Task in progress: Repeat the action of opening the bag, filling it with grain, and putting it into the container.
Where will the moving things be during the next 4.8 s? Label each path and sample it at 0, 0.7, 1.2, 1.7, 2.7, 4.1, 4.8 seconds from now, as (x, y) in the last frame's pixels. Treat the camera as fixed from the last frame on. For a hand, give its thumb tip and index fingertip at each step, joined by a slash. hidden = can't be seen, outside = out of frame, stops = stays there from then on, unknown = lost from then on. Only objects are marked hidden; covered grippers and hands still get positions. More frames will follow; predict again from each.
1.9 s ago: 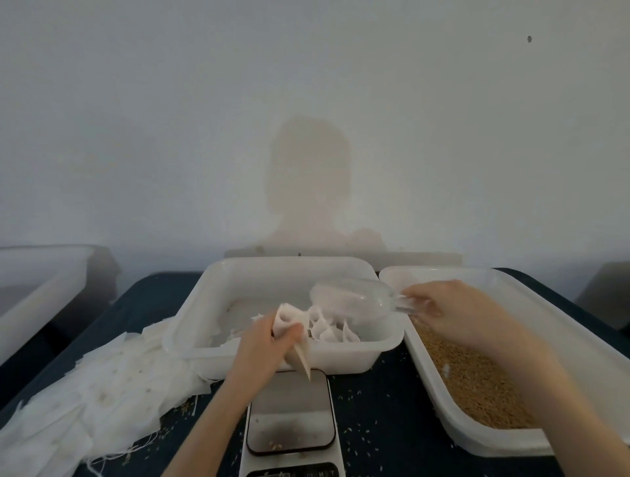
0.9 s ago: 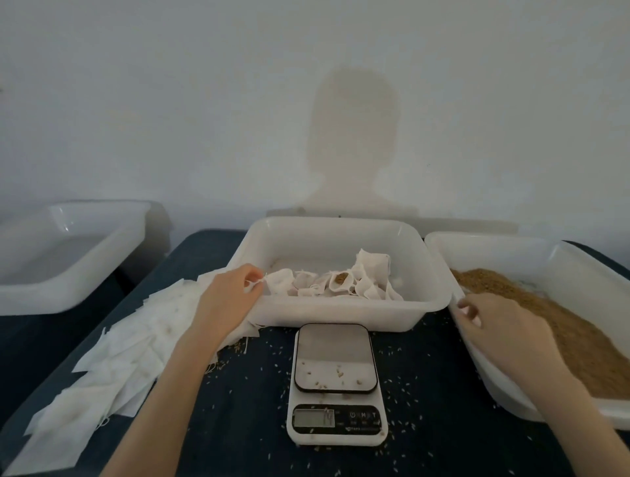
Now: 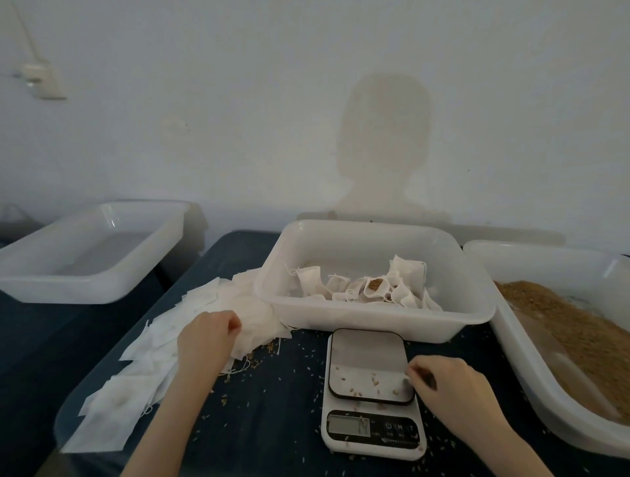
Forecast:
clear plastic scoop: (546, 349) (546, 349) (546, 349) (546, 349) (546, 349) (546, 341) (580, 356)
small white drawstring pouch: hidden (224, 303) (326, 313) (368, 319) (394, 336) (424, 328) (434, 334)
left hand: (230, 319)/(238, 324) (227, 301)/(226, 306) (321, 292)/(321, 297) (346, 306)/(351, 301) (382, 313)/(366, 335) (431, 345)/(431, 328) (439, 349)/(436, 341)
right hand: (404, 371)/(404, 379) (362, 357)/(354, 356) (334, 319)/(324, 314) (376, 312)/(375, 311) (398, 324)/(408, 324) (555, 355)/(597, 369) outside

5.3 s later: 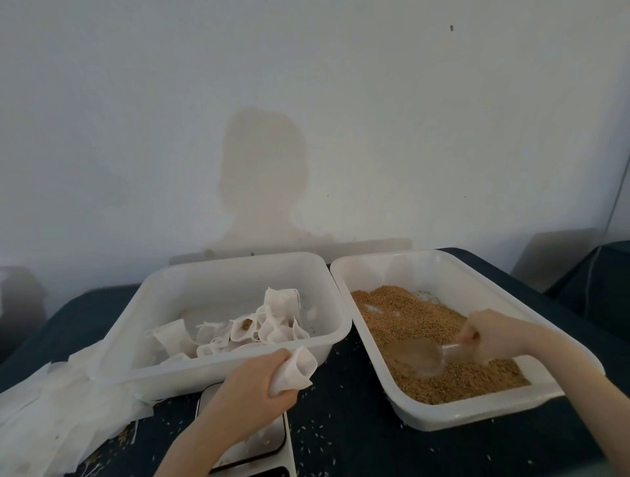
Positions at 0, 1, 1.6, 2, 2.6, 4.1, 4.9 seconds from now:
clear plastic scoop: (421, 356) (392, 306) (314, 352) (303, 361) (298, 366) (272, 329) (391, 349)
small white drawstring pouch: (293, 372) (285, 364) (258, 369) (254, 385) (264, 399) (254, 381) (253, 403)
left hand: (299, 387)/(294, 381) (291, 375)/(289, 370) (271, 378)/(267, 357) (270, 393)/(262, 365) (275, 406)/(263, 372) (275, 382)/(253, 365) (251, 391)/(257, 381)
right hand: (476, 361)/(459, 362) (444, 329)/(426, 322) (379, 349)/(356, 352) (373, 348)/(346, 352) (363, 343)/(334, 343) (339, 299)/(303, 304) (408, 350)/(426, 369)

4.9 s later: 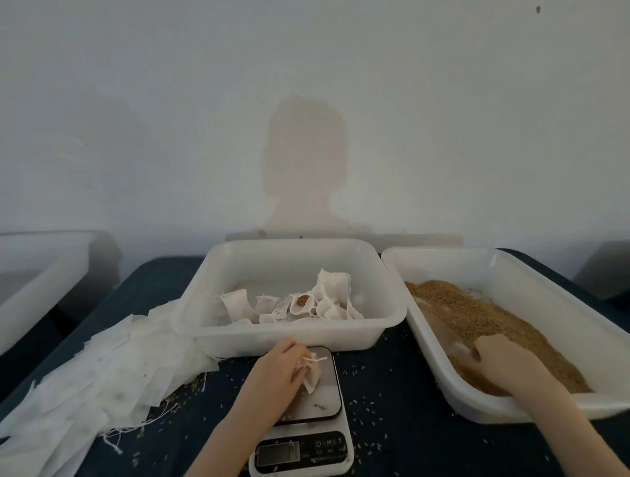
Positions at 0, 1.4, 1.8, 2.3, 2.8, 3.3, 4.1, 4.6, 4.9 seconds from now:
clear plastic scoop: (448, 339) (451, 346) (451, 346) (451, 346) (451, 346) (444, 333) (483, 344) (473, 332) (472, 319)
small white drawstring pouch: (309, 372) (292, 362) (274, 348) (292, 362) (331, 338) (352, 349) (355, 347) (354, 335) (355, 335)
left hand: (310, 360)/(315, 352) (230, 369)/(243, 374) (232, 370)/(244, 376) (321, 382)/(277, 312) (351, 367)/(344, 327) (366, 372)/(366, 331) (367, 368)/(370, 326) (365, 358)/(370, 322) (364, 359)/(371, 323)
right hand: (463, 343)/(482, 364) (344, 373)/(341, 378) (270, 335)/(281, 344) (290, 329)/(300, 344) (341, 309)/(355, 324) (450, 360)/(464, 362) (504, 334)/(510, 341) (510, 342)/(501, 341) (512, 329)/(500, 329)

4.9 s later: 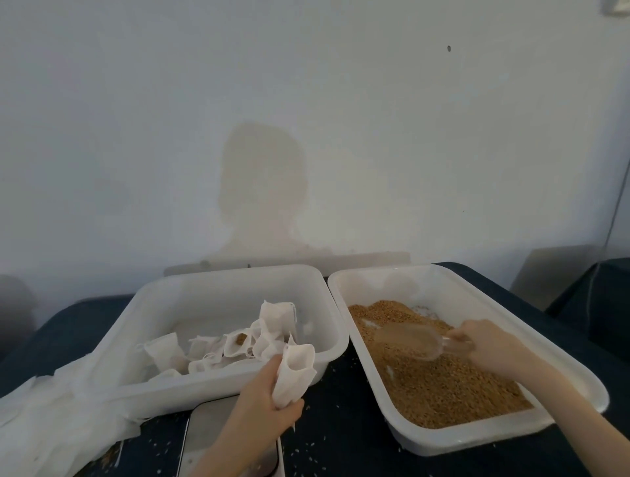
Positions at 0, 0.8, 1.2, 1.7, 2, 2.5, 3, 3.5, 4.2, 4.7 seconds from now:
clear plastic scoop: (413, 341) (400, 331) (361, 357) (347, 357) (338, 359) (330, 354) (342, 358) (336, 355) (318, 339) (322, 336)
small white drawstring pouch: (293, 375) (293, 376) (289, 377) (291, 383) (294, 387) (288, 387) (290, 389) (294, 384) stops
left hand: (300, 403)/(305, 361) (299, 405)/(301, 366) (304, 397)/(299, 369) (307, 401)/(291, 371) (310, 398)/(303, 376) (303, 395)/(294, 384) (304, 392)/(298, 381) (317, 399)/(300, 380) (310, 381)/(292, 370) (312, 376)/(293, 374)
right hand: (451, 348)/(440, 349) (437, 339)/(425, 327) (418, 356)/(384, 335) (402, 347)/(372, 333) (392, 337)/(358, 332) (387, 320)/(347, 319) (398, 323)/(359, 323) (392, 321)/(350, 319) (380, 288)/(319, 284) (383, 288)/(327, 282)

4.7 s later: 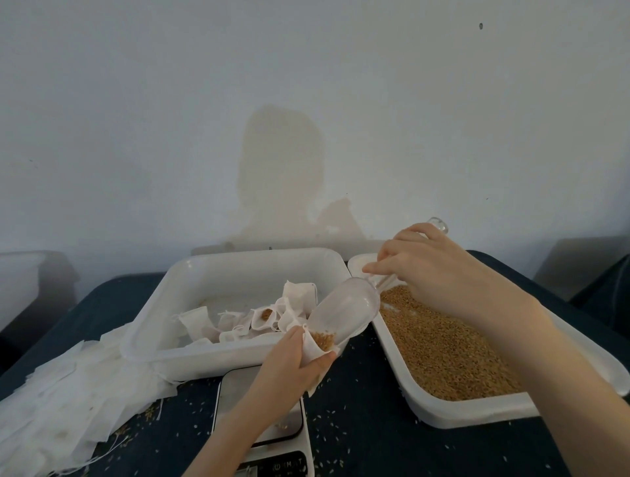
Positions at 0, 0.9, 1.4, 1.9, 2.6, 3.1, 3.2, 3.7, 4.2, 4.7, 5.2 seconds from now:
clear plastic scoop: (348, 310) (355, 327) (411, 323) (412, 333) (415, 348) stops
small white drawstring pouch: (317, 354) (309, 358) (303, 374) (267, 377) (262, 384) (262, 384) (262, 384) (262, 384) (262, 384) (262, 384) (257, 387)
left hand: (336, 348)/(318, 346) (318, 335)/(315, 349) (312, 370)/(313, 357) (262, 390)/(276, 380) (202, 394)/(211, 388) (202, 398)/(211, 393) (202, 398)/(211, 394) (203, 399)/(214, 395) (205, 402)/(215, 397) stops
right hand: (407, 268)/(352, 260) (397, 330)/(379, 309) (432, 340)/(434, 337) (379, 325)/(371, 314) (323, 366)/(313, 375) (326, 367)/(316, 376) (326, 367)/(316, 376) (326, 369)/(315, 378) (325, 369)/(315, 378) (324, 368)/(314, 375) (241, 403)/(220, 390)

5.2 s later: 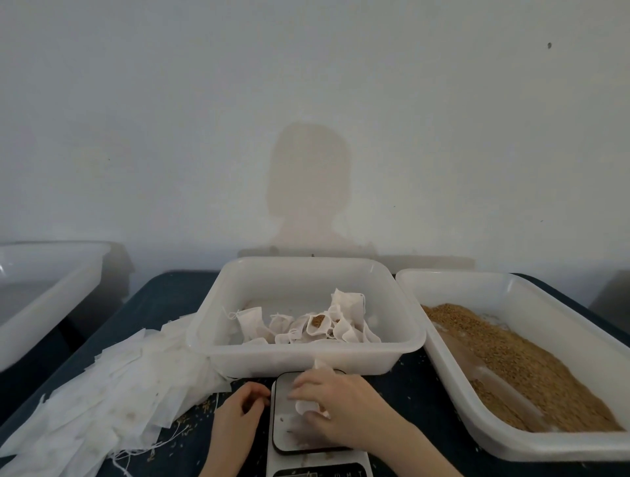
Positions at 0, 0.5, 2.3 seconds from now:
small white drawstring pouch: (311, 391) (324, 371) (320, 319)
left hand: (259, 403)/(271, 401) (260, 402)/(272, 400) (227, 393)/(206, 371)
right hand: (302, 406)/(280, 390) (315, 358)/(312, 360) (337, 309)/(334, 318)

